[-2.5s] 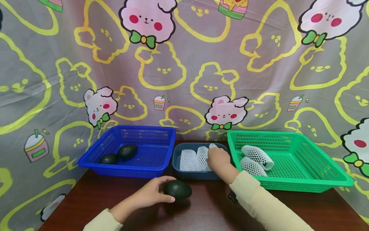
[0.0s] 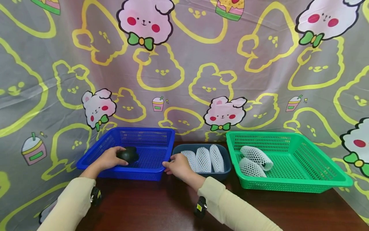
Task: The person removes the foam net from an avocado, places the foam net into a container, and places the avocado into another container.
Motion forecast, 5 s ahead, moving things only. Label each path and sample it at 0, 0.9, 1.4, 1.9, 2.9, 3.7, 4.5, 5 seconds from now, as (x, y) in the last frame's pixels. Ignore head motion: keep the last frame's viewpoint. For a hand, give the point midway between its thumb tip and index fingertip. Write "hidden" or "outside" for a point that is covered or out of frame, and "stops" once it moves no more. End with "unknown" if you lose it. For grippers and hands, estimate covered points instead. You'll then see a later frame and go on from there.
dark green avocado: (128, 155) (129, 162) hidden hidden (130, 163) hidden (126, 163) (126, 163)
right hand: (166, 161) (164, 163) (164, 163) (164, 163) (172, 157) (208, 147) (245, 150) (256, 162)

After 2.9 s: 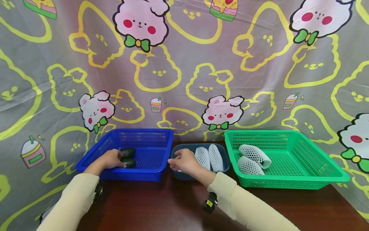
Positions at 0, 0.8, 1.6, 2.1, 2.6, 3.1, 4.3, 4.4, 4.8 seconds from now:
left hand: (122, 162) (146, 151) (194, 160) (215, 168) (231, 170) (236, 168) stops
right hand: (171, 157) (206, 147) (243, 148) (254, 160) (255, 164) (249, 165) unknown

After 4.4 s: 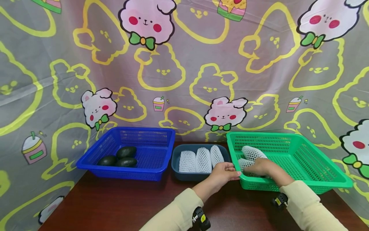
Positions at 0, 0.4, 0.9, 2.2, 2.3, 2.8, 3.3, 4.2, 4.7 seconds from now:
dark green avocado: hidden (252, 166) (256, 162) (243, 152) (241, 152) (229, 161) (216, 176) (203, 192) (201, 193)
white foam net: hidden (250, 165) (255, 161) (240, 150) (239, 151) (228, 159) (214, 174) (201, 192) (200, 193)
left hand: (241, 171) (240, 172) (240, 171) (226, 172) (224, 174) (210, 178) (194, 184) (182, 189) (183, 191)

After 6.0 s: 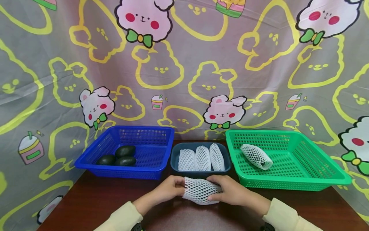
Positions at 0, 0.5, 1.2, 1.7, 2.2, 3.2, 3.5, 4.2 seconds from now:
dark green avocado: (201, 191) (201, 191) (200, 191) (199, 190) (196, 190) (190, 189) (189, 190) (179, 187)
white foam net: (201, 191) (203, 190) (204, 191) (203, 191) (202, 191) (202, 191) (202, 191) (210, 183)
left hand: (189, 190) (193, 190) (191, 192) (190, 193) (190, 193) (187, 189) (187, 189) (176, 187)
right hand: (206, 190) (208, 191) (208, 192) (208, 192) (209, 192) (206, 191) (206, 192) (215, 182)

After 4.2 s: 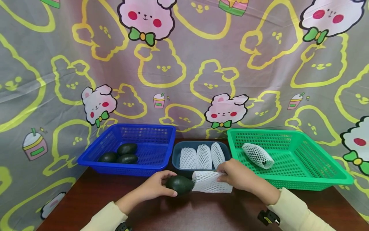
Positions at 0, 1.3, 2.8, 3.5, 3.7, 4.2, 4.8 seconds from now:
dark green avocado: (180, 185) (174, 185) (173, 185) (171, 184) (170, 182) (162, 169) (148, 148)
white foam net: (211, 182) (191, 149) (185, 155) (188, 152) stops
left hand: (177, 185) (171, 185) (170, 185) (169, 184) (167, 182) (159, 170) (145, 149)
right hand: (216, 180) (196, 155) (189, 162) (191, 156) (190, 152) (178, 155) (165, 162)

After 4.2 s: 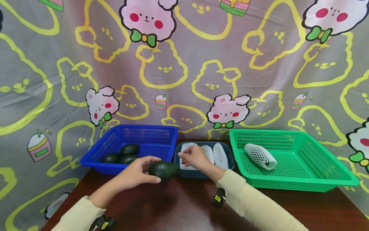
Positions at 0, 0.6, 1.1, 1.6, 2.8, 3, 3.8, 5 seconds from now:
dark green avocado: (164, 170) (150, 149) (145, 145) (145, 144) (147, 150) (148, 150) (146, 150) hidden
left hand: (161, 170) (147, 150) (143, 145) (144, 144) (145, 151) (143, 151) (144, 149) (152, 146)
right hand: (180, 155) (167, 163) (166, 162) (166, 161) (166, 162) (166, 162) (170, 162) (217, 154)

